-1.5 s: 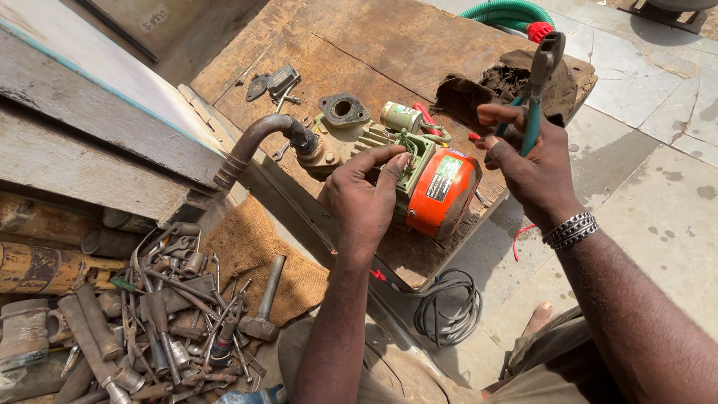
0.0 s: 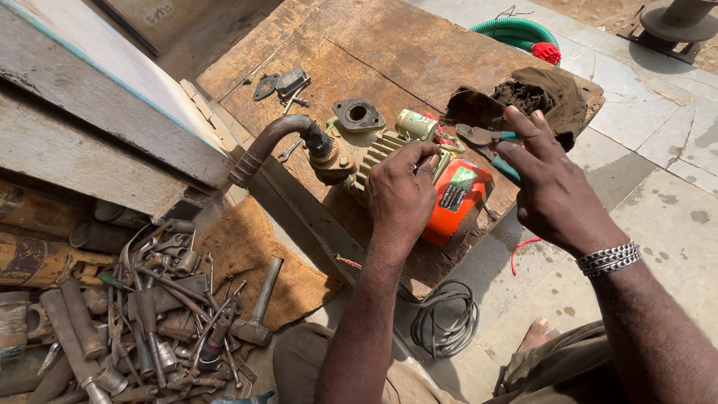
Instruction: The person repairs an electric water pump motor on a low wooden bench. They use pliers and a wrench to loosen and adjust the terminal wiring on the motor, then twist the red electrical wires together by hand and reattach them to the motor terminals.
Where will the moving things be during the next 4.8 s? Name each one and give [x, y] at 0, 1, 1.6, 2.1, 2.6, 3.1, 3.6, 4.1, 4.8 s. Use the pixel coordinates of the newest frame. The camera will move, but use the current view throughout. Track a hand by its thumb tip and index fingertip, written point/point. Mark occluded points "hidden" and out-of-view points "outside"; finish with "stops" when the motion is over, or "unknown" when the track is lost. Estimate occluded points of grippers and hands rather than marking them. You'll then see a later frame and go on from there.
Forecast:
teal-handled cutting pliers: [494, 144] [477, 162] [525, 132] [592, 108] [455, 148] [506, 122] [487, 124] [488, 158] [475, 162]
green-sleeved motor lead wires: [427, 160] [435, 157] [434, 157] [434, 157] [432, 151] [436, 150] [438, 151] [435, 156] [435, 156]
left hand: [434, 158]/[433, 151] [466, 166]/[436, 159] [463, 148]/[437, 160] [437, 165]/[431, 150] [432, 169]/[433, 160] [431, 171]/[431, 163] [443, 169]/[437, 161] [428, 161]/[427, 153] [433, 164]/[431, 157]
right hand: [532, 188]/[501, 147] [508, 200]/[487, 164] [509, 157]/[495, 144] [544, 148]/[547, 103] [450, 172]/[448, 152] [472, 156]/[472, 136] [465, 157]/[467, 149] [505, 184]/[488, 158] [487, 179]/[481, 163]

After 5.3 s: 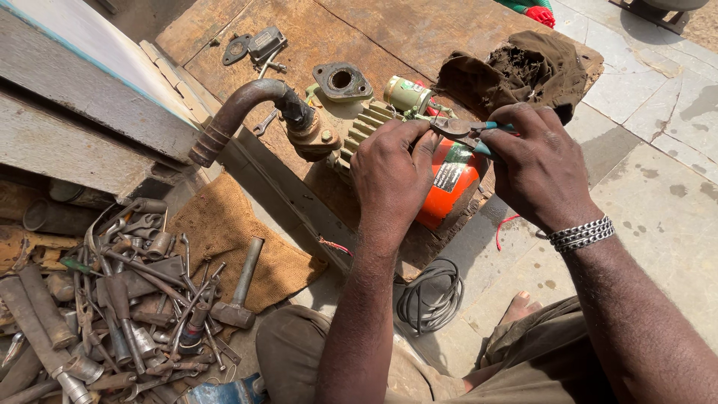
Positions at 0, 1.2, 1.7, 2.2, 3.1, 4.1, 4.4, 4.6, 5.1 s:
teal-handled cutting pliers: [473, 135] [472, 133] [494, 112] [501, 115] [470, 98] [476, 133] [465, 130] [466, 133] [469, 138]
left hand: [433, 136]/[427, 128] [432, 137]/[427, 131] [430, 120]/[426, 114] [433, 132]/[422, 114] [429, 152]/[423, 127] [426, 135]/[422, 126] stops
right hand: [492, 155]/[486, 139] [507, 164]/[483, 129] [515, 149]/[498, 124] [524, 152]/[505, 123] [448, 123]/[449, 113] [517, 169]/[478, 129] [482, 159]/[468, 132] [485, 153]/[475, 137] [501, 155]/[479, 135]

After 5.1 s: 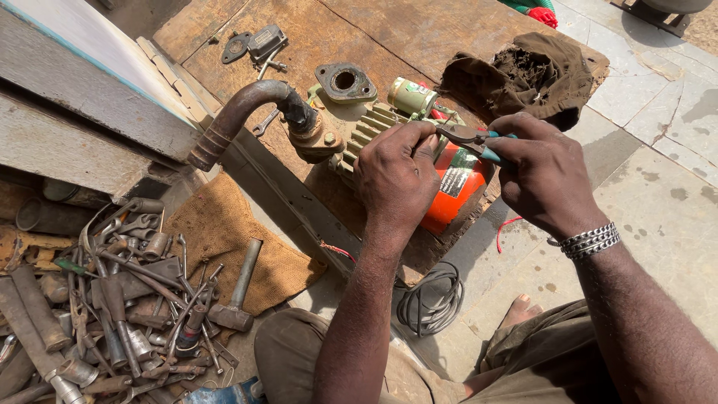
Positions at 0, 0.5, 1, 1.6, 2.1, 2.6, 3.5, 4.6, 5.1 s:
teal-handled cutting pliers: [476, 143] [540, 117] [532, 93] [473, 103] [456, 71] [494, 65] [493, 98] [470, 133] [476, 134]
green-sleeved motor lead wires: [436, 134] [436, 133] [421, 135] [422, 129] [429, 124] [453, 125] [456, 134] [437, 129] [440, 130]
left hand: [430, 139]/[431, 131] [437, 138]/[434, 131] [329, 190]/[328, 189] [419, 185]/[418, 183] [436, 159]/[418, 156] [437, 160]/[435, 126] [458, 148]/[454, 118] [435, 136]/[425, 129] [435, 136]/[429, 123]
right hand: [508, 160]/[486, 139] [556, 155]/[527, 106] [522, 132]/[505, 95] [441, 132]/[442, 99] [429, 103]/[437, 99] [460, 89]/[463, 91] [470, 134]/[475, 121] [493, 159]/[471, 136] [502, 152]/[488, 138]

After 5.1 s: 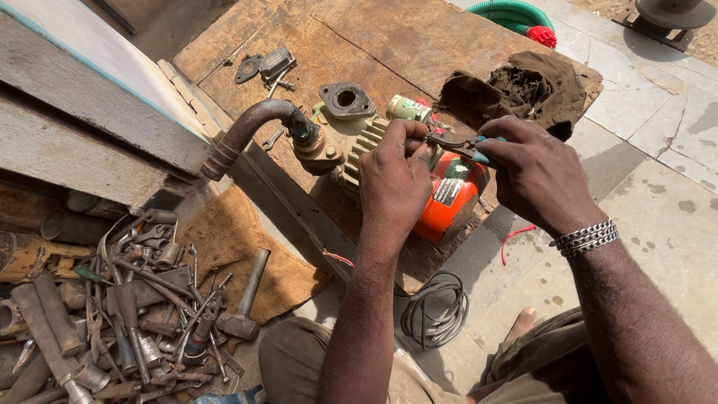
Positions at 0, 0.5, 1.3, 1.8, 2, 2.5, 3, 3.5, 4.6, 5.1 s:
teal-handled cutting pliers: [468, 147] [470, 151] [466, 145] [461, 142] [464, 144] [468, 148] [556, 115] [474, 143] [497, 128] [477, 143]
left hand: [428, 149]/[422, 136] [441, 140]/[428, 148] [428, 145]/[422, 144] [429, 147]/[421, 147] [428, 148]/[421, 146] [430, 144]/[426, 146] stops
right hand: [493, 164]/[479, 150] [499, 168]/[478, 144] [497, 172]/[468, 144] [486, 161]/[468, 144] [490, 156]/[476, 148] [486, 161]/[475, 153] [540, 136]/[532, 100] [510, 170]/[475, 140] [496, 138]/[485, 127] [507, 168]/[477, 144]

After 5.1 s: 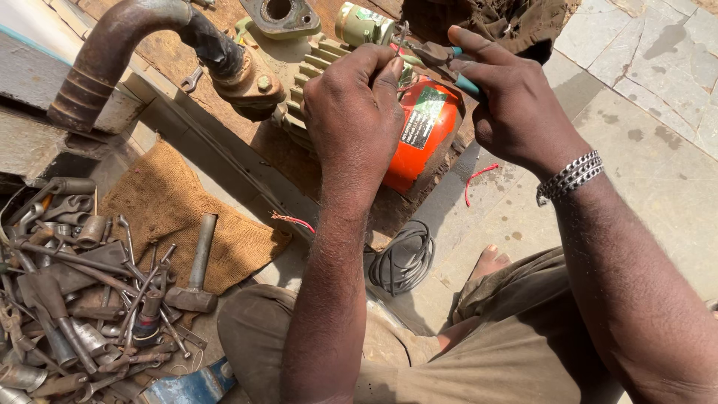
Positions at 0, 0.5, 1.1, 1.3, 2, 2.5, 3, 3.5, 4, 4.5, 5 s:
teal-handled cutting pliers: [451, 65] [441, 66] [450, 69] [536, 38] [453, 64] [448, 64] [452, 68] outside outside [520, 49] outside
green-sleeved motor lead wires: [402, 62] [399, 62] [401, 61] [402, 61] [404, 60] [406, 56] [397, 59] [388, 62] [381, 73] stops
left hand: [396, 62]/[394, 60] [408, 64]/[389, 64] [445, 51]/[391, 64] [449, 52]/[395, 64] [396, 62]/[396, 53] [404, 61]/[400, 52] [458, 61]/[401, 81] [418, 58]/[396, 61] [347, 40]/[353, 18] [501, 4]/outside outside
right hand: [487, 96]/[452, 66] [457, 85]/[453, 70] [472, 84]/[447, 70] [512, 56]/[502, 22] [494, 102]/[451, 64] [477, 98]/[448, 64] [469, 89]/[449, 70] [540, 57]/outside [555, 59]/outside [519, 115]/[478, 47] [551, 67]/outside

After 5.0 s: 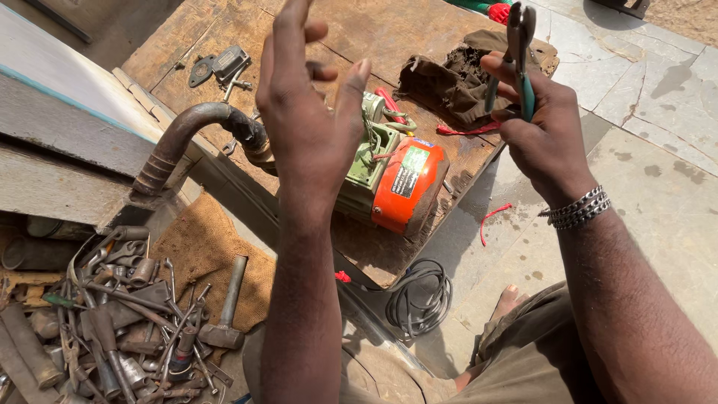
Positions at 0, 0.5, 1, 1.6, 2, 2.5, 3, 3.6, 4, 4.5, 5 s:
teal-handled cutting pliers: [521, 65] [443, 133] [430, 134] [491, 87] [496, 78] [464, 103] [411, 99] [402, 100] [402, 99] [404, 102] [452, 104]
green-sleeved motor lead wires: [371, 140] [387, 123] [385, 122] [376, 135] [371, 144] [373, 124] [374, 123] [370, 125] [371, 129] [371, 124] [367, 138]
left hand: [361, 68]/[342, 47] [384, 129]/[382, 118] [386, 127]/[383, 127] [419, 121]/[387, 138] [361, 101]/[361, 102] [376, 127]/[366, 114] [373, 143]/[367, 125] [374, 141]/[369, 132] [365, 141]/[363, 127] [375, 144]/[369, 130] [362, 138]/[362, 135]
right hand: [509, 129]/[484, 65] [474, 161]/[427, 130] [462, 161]/[431, 132] [473, 119]/[458, 102] [485, 136]/[470, 87] [471, 134]/[456, 110] [398, 126]/[392, 110] [390, 126]/[390, 114] [392, 127]/[392, 118] [391, 130]/[393, 120] [461, 164]/[419, 116]

